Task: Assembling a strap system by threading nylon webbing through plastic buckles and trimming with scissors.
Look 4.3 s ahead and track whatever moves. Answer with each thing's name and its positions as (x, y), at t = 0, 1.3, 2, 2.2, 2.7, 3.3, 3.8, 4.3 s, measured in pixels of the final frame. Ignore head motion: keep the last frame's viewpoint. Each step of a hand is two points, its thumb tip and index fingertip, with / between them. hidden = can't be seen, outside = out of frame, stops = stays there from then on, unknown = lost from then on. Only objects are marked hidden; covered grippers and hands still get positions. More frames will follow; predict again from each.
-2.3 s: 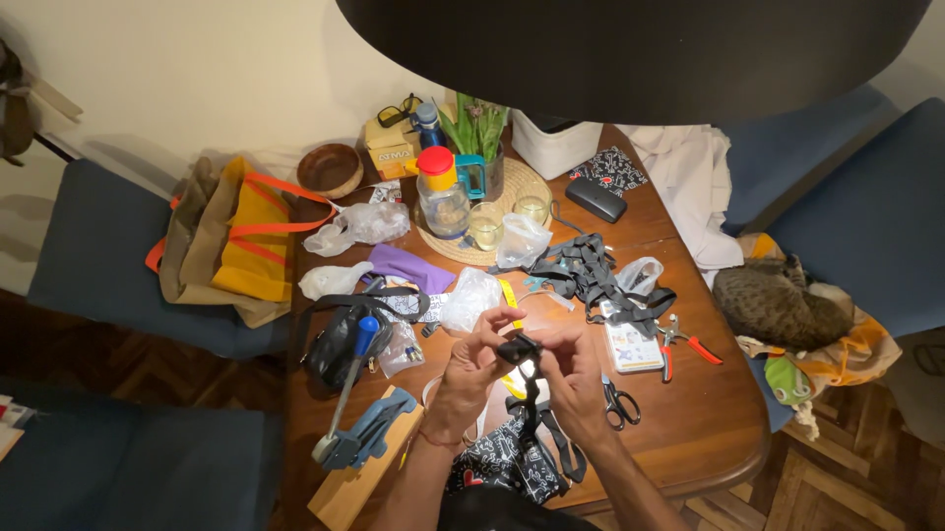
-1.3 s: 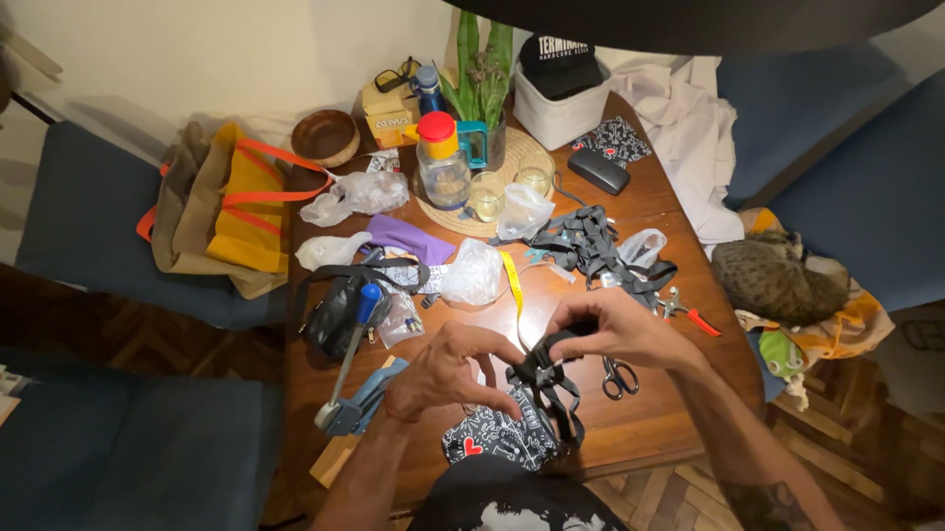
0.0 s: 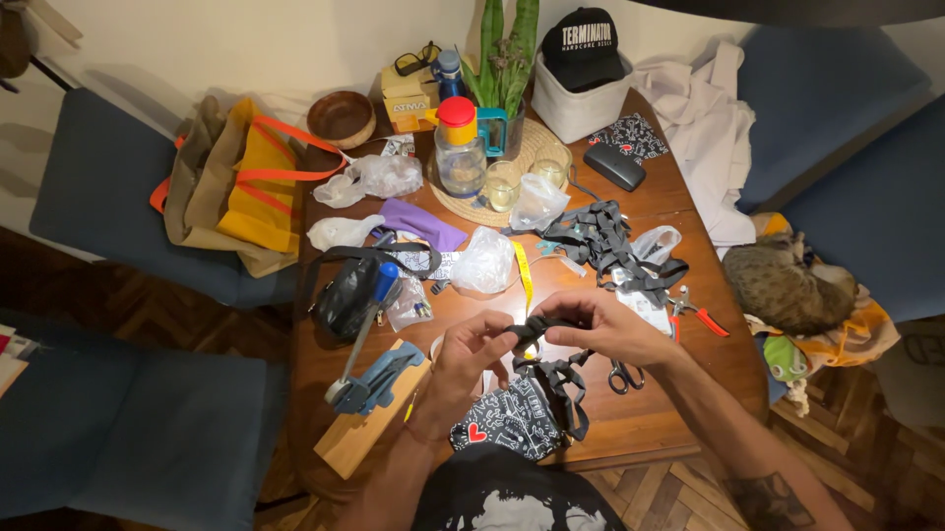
black webbing strap with buckle: (543, 354) (544, 355) (668, 341) (677, 351) (697, 374) (586, 383) (540, 390) (586, 364)
black and white patterned pouch with red heart: (508, 420) (508, 420) (518, 424) (518, 427) (514, 428) (513, 431) (531, 452) (531, 452)
left hand: (515, 332)/(520, 335) (518, 343)/(508, 322) (515, 432)/(513, 387) (510, 441)/(518, 381) (508, 429)/(509, 388) (508, 415)/(512, 385) (436, 489)/(463, 459) (319, 310)/(317, 276)
right hand: (536, 334)/(528, 323) (529, 352)/(525, 324) (824, 294)/(793, 263) unknown

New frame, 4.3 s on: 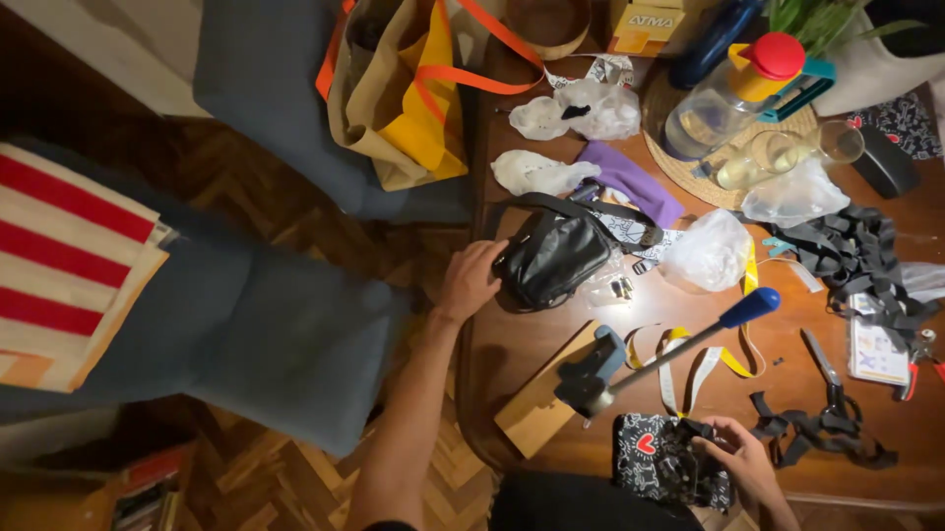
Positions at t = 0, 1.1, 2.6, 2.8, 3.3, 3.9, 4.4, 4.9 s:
black webbing strap with buckle: (790, 432) (797, 465) (830, 501) (846, 520) (876, 530) (850, 503) (853, 502) (845, 501)
left hand: (496, 278)/(506, 242) (497, 268)/(508, 255) (501, 322)/(496, 318) (678, 499)/(664, 474) outside/(833, 496) (825, 507)/(813, 461) (821, 495)/(812, 458) (821, 499)/(817, 460)
right hand: (696, 438)/(702, 426) (698, 463)/(701, 451) (815, 498)/(820, 478) (859, 518)/(864, 498) (848, 530)/(843, 506) (820, 499)/(810, 483) (834, 496)/(820, 480) (827, 490)/(814, 473)

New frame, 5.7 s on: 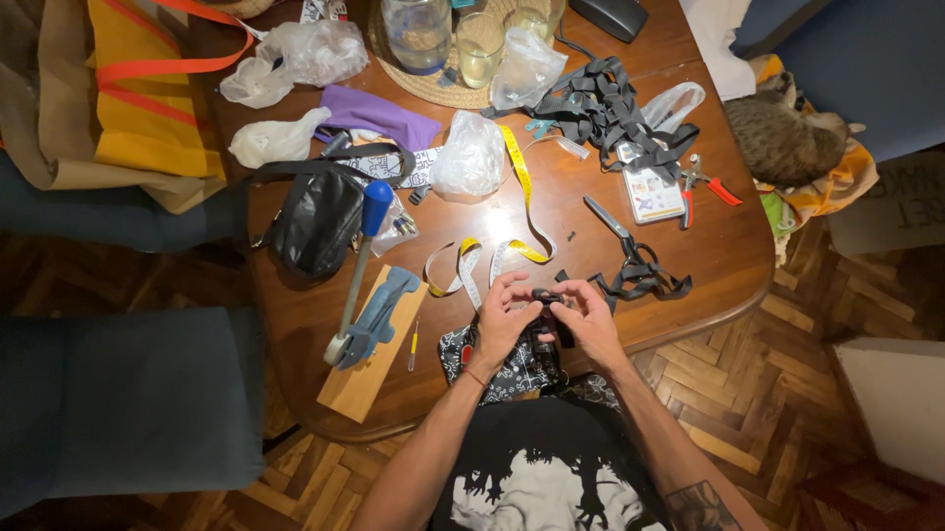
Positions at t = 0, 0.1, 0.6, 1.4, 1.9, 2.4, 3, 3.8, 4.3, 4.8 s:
left hand: (542, 306)/(526, 274) (540, 306)/(527, 276) (537, 304)/(527, 277) (528, 312)/(528, 300) (549, 321)/(537, 303) (550, 323)/(537, 298) stops

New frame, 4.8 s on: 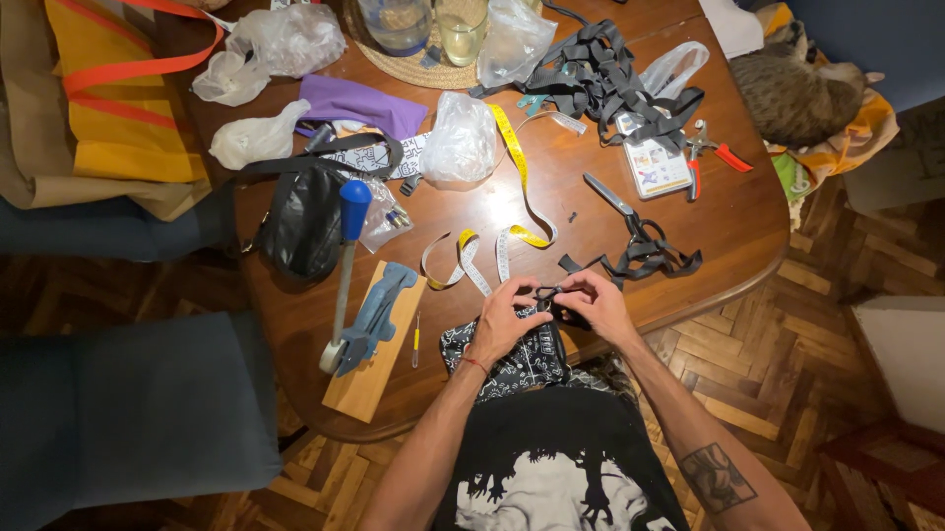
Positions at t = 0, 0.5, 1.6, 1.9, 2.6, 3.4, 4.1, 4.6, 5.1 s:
black webbing strap with buckle: (567, 291) (565, 290) (564, 290) (565, 290) (568, 282) (587, 281) (576, 264) (578, 272) (582, 271)
left hand: (553, 318)/(540, 285) (553, 320)/(538, 282) (554, 318)/(538, 282) (547, 296)/(535, 275) (556, 296)/(550, 277) (523, 296)/(522, 301) (525, 285)/(528, 267) (529, 290)/(522, 268) (528, 297)/(531, 286)
right hand: (557, 298)/(564, 283) (558, 303)/(561, 273) (553, 300)/(560, 287) (548, 301)/(553, 281) (560, 294)/(567, 265) (578, 303)/(575, 277) (577, 274)/(573, 252) (531, 301)/(537, 283) (536, 295)/(535, 290)

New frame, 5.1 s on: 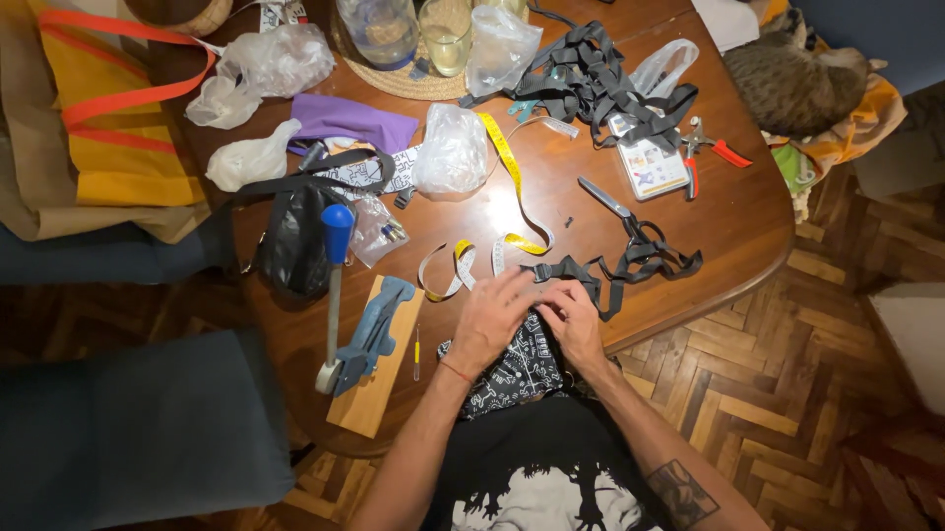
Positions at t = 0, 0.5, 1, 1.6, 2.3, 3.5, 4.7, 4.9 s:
left hand: (528, 305)/(531, 294) (533, 312)/(528, 309) (529, 315)/(527, 313) (530, 312)/(528, 308) (541, 317)/(533, 302) (554, 292)/(560, 265) (539, 274)/(536, 267) (534, 291)/(532, 253)
right hand: (537, 302)/(536, 297) (537, 318)/(548, 298) (531, 320)/(538, 296) (528, 318)/(530, 295) (537, 315)/(539, 307) (562, 290)/(564, 281) (540, 279)/(544, 276) (534, 292)/(538, 285)

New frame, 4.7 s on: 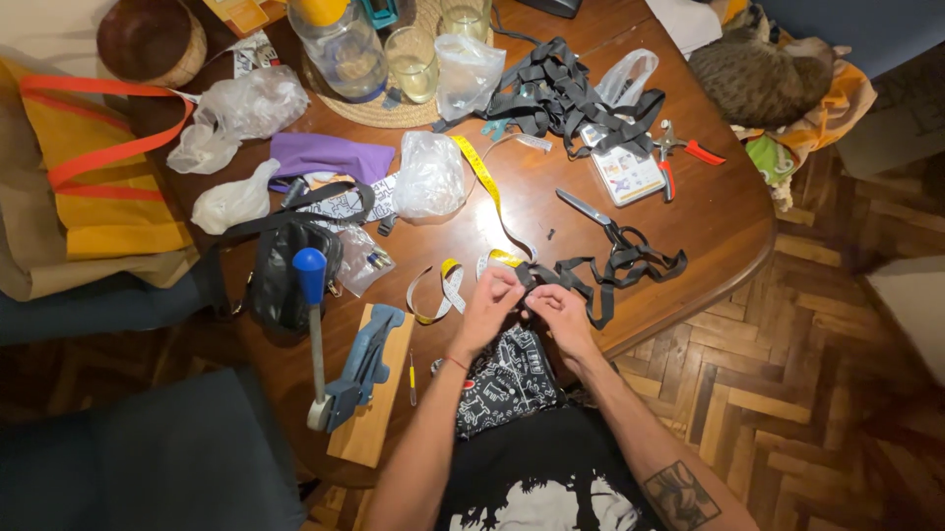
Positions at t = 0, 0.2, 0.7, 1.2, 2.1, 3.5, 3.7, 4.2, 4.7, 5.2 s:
black webbing strap with buckle: (564, 276) (563, 286) stops
left hand: (522, 292)/(519, 285) (518, 310)/(513, 273) (508, 326)/(499, 285) (509, 334)/(499, 284) (512, 335)/(500, 288) (515, 330)/(501, 294) (516, 321)/(505, 298) (524, 321)/(520, 312) (528, 322)/(520, 307) (522, 320)/(514, 300)
right hand: (524, 297)/(529, 293) (520, 309)/(524, 303) (518, 318)/(526, 309) (520, 323)/(522, 315) (520, 324)/(525, 315) (515, 327)/(530, 303) (518, 324)/(530, 308) (533, 314)/(543, 301) (532, 310)/(537, 306) (530, 314)/(534, 311)

